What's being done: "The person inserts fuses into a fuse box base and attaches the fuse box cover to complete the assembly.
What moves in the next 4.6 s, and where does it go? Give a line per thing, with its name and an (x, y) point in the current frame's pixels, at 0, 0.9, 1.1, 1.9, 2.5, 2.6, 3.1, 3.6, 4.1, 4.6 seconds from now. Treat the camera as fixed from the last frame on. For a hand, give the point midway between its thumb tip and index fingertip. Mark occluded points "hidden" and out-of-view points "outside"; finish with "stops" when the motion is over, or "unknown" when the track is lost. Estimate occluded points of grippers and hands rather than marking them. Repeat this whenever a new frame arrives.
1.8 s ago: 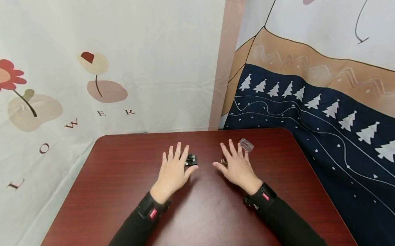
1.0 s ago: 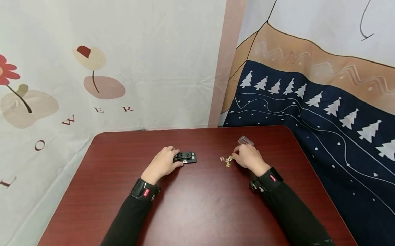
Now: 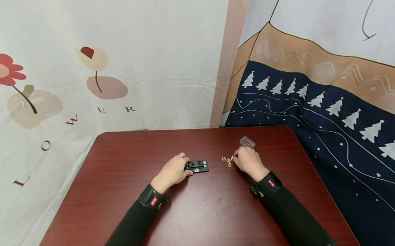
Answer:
black fuse box base: (197, 166) (203, 170) stops
yellow blade fuse: (232, 158) (222, 156) (215, 157) (207, 163) stops
right hand: (235, 158) (225, 156) (217, 159) (208, 164) stops

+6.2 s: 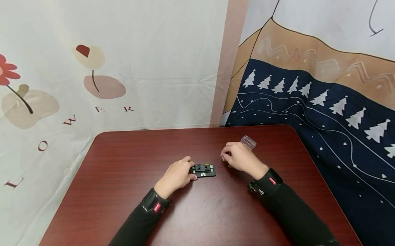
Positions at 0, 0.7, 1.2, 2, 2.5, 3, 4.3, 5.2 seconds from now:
yellow blade fuse: hidden (230, 165) (229, 165) (229, 165) (229, 164) (223, 162) (208, 166) (207, 168)
right hand: (222, 156) (230, 159) (229, 165) (229, 166) (230, 164) (224, 165) (210, 169) (207, 170)

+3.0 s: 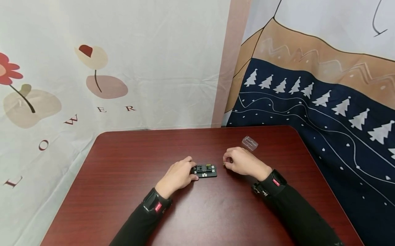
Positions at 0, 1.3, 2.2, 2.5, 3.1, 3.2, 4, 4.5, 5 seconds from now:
yellow blade fuse: (225, 162) (209, 166) stops
right hand: (226, 165) (211, 169) stops

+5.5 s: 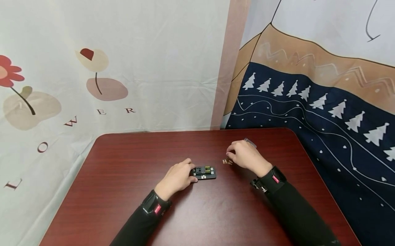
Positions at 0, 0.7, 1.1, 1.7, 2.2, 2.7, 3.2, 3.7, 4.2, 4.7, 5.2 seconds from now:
tan blade fuse: (230, 163) (229, 162) (229, 162) (229, 162) (226, 159) (218, 160) (212, 163) (202, 165) (199, 167) stops
right hand: (228, 154) (230, 160) (229, 163) (230, 162) (228, 161) (220, 163) (213, 165) (203, 167) (200, 168) stops

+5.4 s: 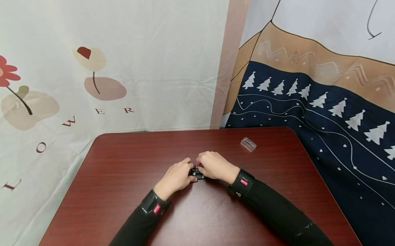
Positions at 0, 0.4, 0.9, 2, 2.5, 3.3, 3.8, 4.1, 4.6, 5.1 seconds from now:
right hand: (200, 170) (200, 170) (200, 170) (216, 160) (226, 159) (226, 163) (226, 164) (226, 164) (225, 163) (222, 161)

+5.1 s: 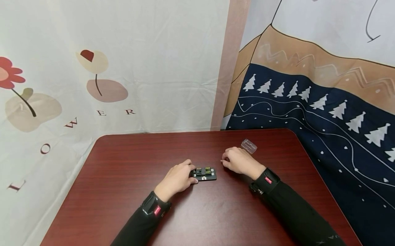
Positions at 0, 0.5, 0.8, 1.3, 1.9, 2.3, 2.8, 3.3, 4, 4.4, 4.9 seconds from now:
tan blade fuse: (222, 161) (219, 161) (215, 162) (208, 165) (202, 169) (200, 171) stops
right hand: (223, 162) (219, 163) (216, 165) (209, 168) (203, 173) (201, 174) (201, 175) (201, 175) (202, 176) (202, 176) (206, 173)

